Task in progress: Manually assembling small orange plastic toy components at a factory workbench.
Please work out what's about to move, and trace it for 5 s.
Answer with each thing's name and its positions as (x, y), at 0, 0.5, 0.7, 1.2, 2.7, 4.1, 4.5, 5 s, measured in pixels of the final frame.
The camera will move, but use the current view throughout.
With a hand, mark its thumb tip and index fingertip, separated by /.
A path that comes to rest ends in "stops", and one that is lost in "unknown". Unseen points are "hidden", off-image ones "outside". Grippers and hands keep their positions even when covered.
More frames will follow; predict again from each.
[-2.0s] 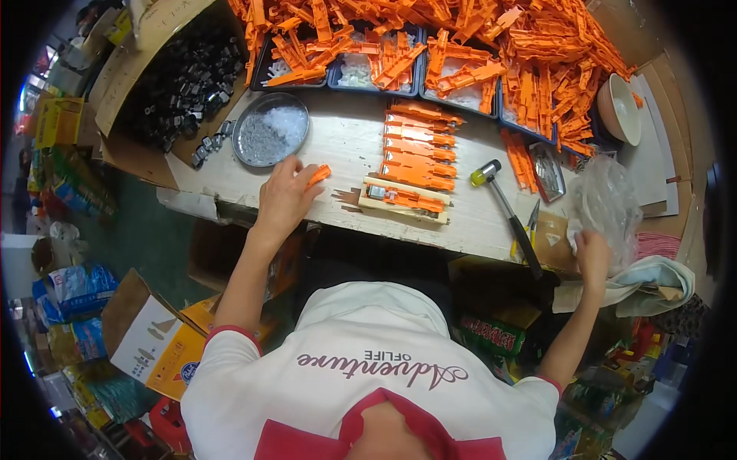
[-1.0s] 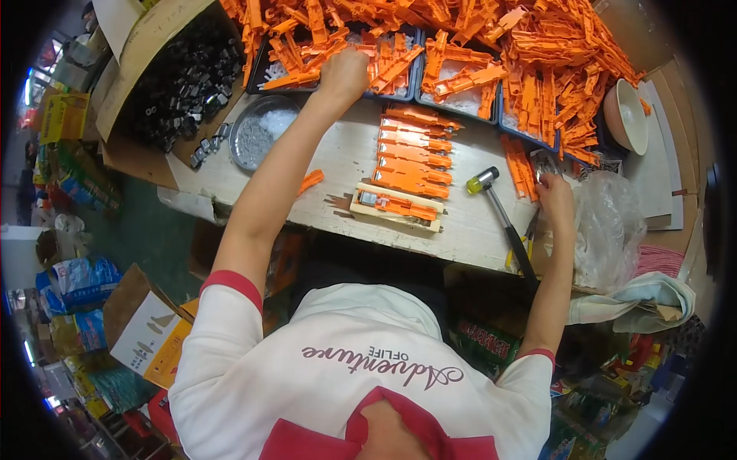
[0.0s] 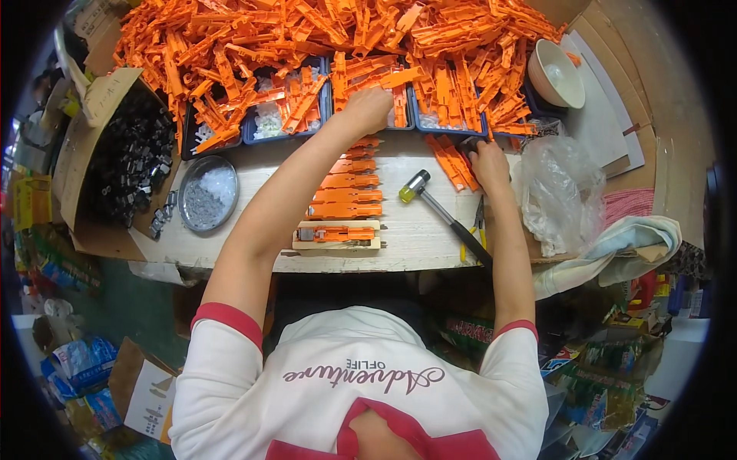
small white plastic gear: hidden (383, 114) (366, 155) (342, 237) (328, 233) hidden hidden hidden
left hand: (382, 112)/(382, 114) (377, 114)/(379, 115) (360, 164)/(363, 160) (338, 242)/(337, 234) (325, 237)/(324, 221) (433, 121)/(435, 120) (435, 111)/(434, 108) (389, 186)/(397, 177)
right hand: (477, 154)/(480, 150) (491, 165)/(486, 158) (490, 163)/(488, 158) (356, 220)/(354, 215) (346, 237)/(341, 232) (498, 183)/(497, 181) (490, 170)/(488, 167) (470, 171)/(468, 169)

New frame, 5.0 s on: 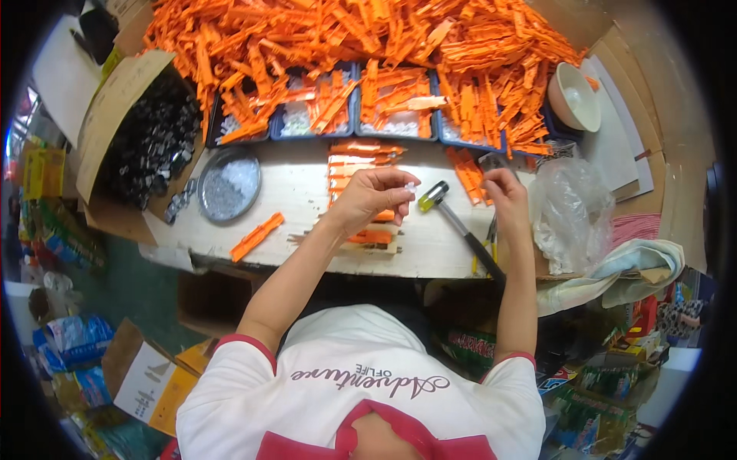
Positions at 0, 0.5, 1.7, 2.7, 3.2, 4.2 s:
small white plastic gear: (411, 186) (375, 230) (358, 227) (351, 226) hidden hidden
left hand: (409, 193)/(417, 185) (374, 237)/(377, 227) (361, 232)/(355, 227) (350, 242)/(348, 235) (351, 240)/(349, 236) (358, 240)/(352, 240)
right hand: (486, 185)/(484, 183) (386, 219)/(387, 217) (372, 233)/(369, 226) (364, 239)/(365, 233) (366, 237)/(365, 232) (612, 209)/(612, 206)

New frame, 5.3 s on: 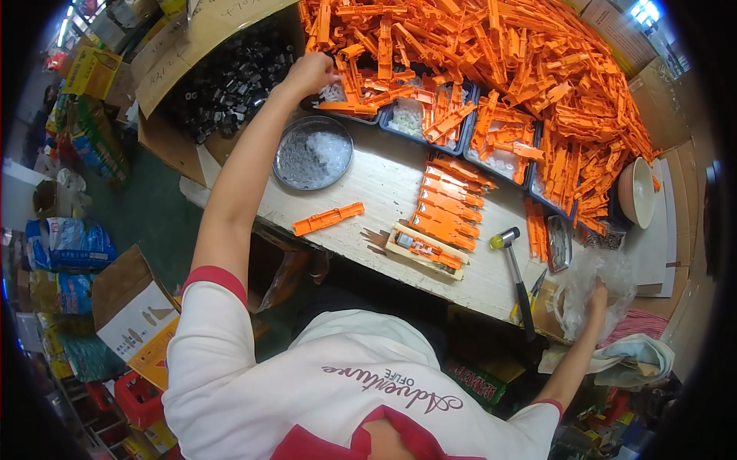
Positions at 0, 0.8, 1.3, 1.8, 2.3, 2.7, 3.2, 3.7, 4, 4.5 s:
small grey toy part with rod: hidden hidden hidden hidden (468, 239) (459, 248) (442, 242) (440, 244) (446, 245) (440, 250)
left hand: (327, 81)/(325, 77) (294, 170)/(295, 163) (312, 175)/(314, 169) (310, 173)/(311, 167) (410, 228)/(414, 223) (419, 233)/(424, 226) (419, 237)/(425, 230) (423, 240)/(427, 233) (424, 237)/(428, 231) (424, 241)/(426, 238)
right hand: (594, 283)/(594, 277) (599, 299)/(600, 298) (599, 291)/(598, 289) (614, 288)/(616, 287) (478, 249)/(480, 237) (463, 245)/(465, 225) (447, 251)/(451, 241) (450, 252)/(453, 242) (453, 254)/(457, 246) (449, 256)/(451, 247)

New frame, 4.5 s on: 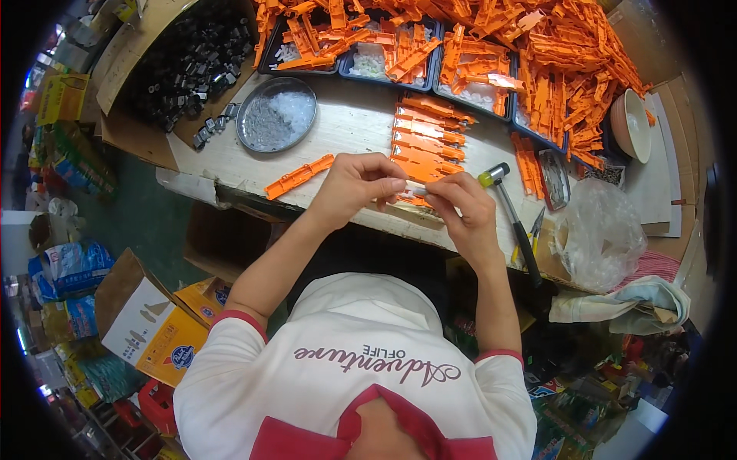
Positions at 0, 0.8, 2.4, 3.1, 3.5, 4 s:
orange plastic cover: (523, 166) hidden (521, 157) (438, 189) (418, 195) (415, 196)
small grey toy part with rod: (420, 192) (446, 205) (433, 209) hidden hidden hidden
left hand: (401, 183)/(403, 180) (405, 193)/(407, 179) (405, 200)/(406, 198) (400, 202)/(410, 179) (384, 196)/(397, 184) (369, 199)/(409, 195)
right hand: (432, 198)/(432, 187) (455, 209)/(453, 198) (519, 174)/(530, 169) (449, 206)/(451, 185) (481, 209)/(482, 200) (504, 205)/(508, 193)

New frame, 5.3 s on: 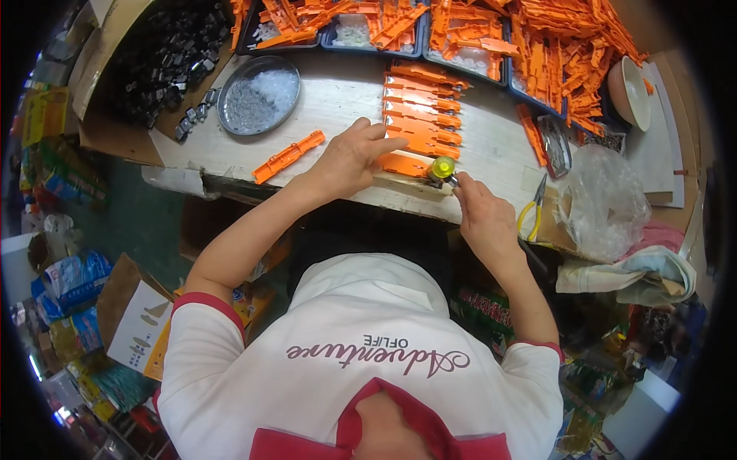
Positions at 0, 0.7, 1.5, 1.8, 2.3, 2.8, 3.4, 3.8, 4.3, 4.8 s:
orange plastic housing half: (289, 156) (289, 156) (289, 156) (289, 156) (289, 156) (289, 156) (325, 165) (418, 165) (404, 163) (402, 169)
orange plastic cover: (403, 166) (403, 166) (403, 166) (403, 166) (434, 121) hidden hidden hidden hidden hidden
small yellow-tipped mallet: (481, 207) (462, 178) (433, 172) (439, 178) (513, 187) stops
left hand: (375, 165)/(406, 143) (374, 163)/(402, 125) (409, 212)/(421, 186) (404, 204)/(416, 182) (410, 122)/(418, 115) (299, 71)/(299, 64) (210, 111)/(205, 97) (222, 121)/(212, 110) (215, 129)/(213, 119) (387, 159)/(381, 151)
right hand: (459, 195)/(461, 179) (435, 157)/(439, 152) (416, 153)/(412, 142) (424, 155)/(423, 142) (508, 171)/(507, 154) (398, 154)/(383, 139) (363, 180)/(319, 159) (416, 180)/(406, 151) (381, 184)/(380, 148) (422, 166)/(420, 155)

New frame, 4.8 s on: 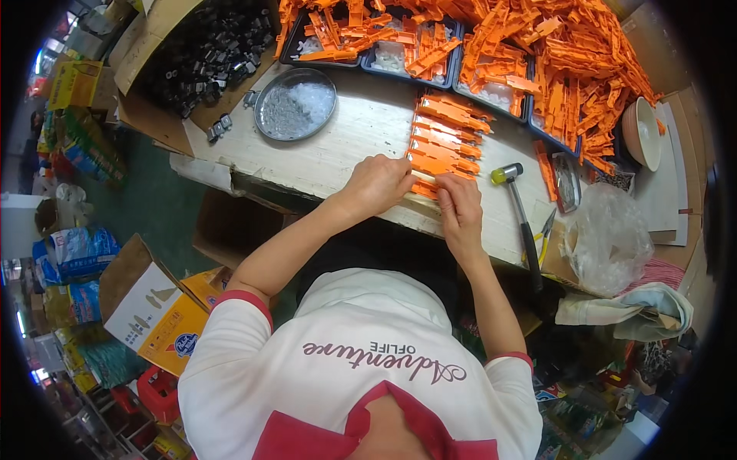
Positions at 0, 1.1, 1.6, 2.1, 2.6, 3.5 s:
left hand: (410, 180)/(406, 172) (400, 174)/(404, 167) (399, 171)/(399, 169) (399, 173)/(398, 171) (393, 64)/(392, 56) (406, 66)/(405, 58)
right hand: (442, 190)/(441, 180) (442, 182)/(442, 176) (444, 181)/(444, 178) (446, 180)/(445, 174) (566, 192)/(570, 188) (566, 183)/(567, 180)

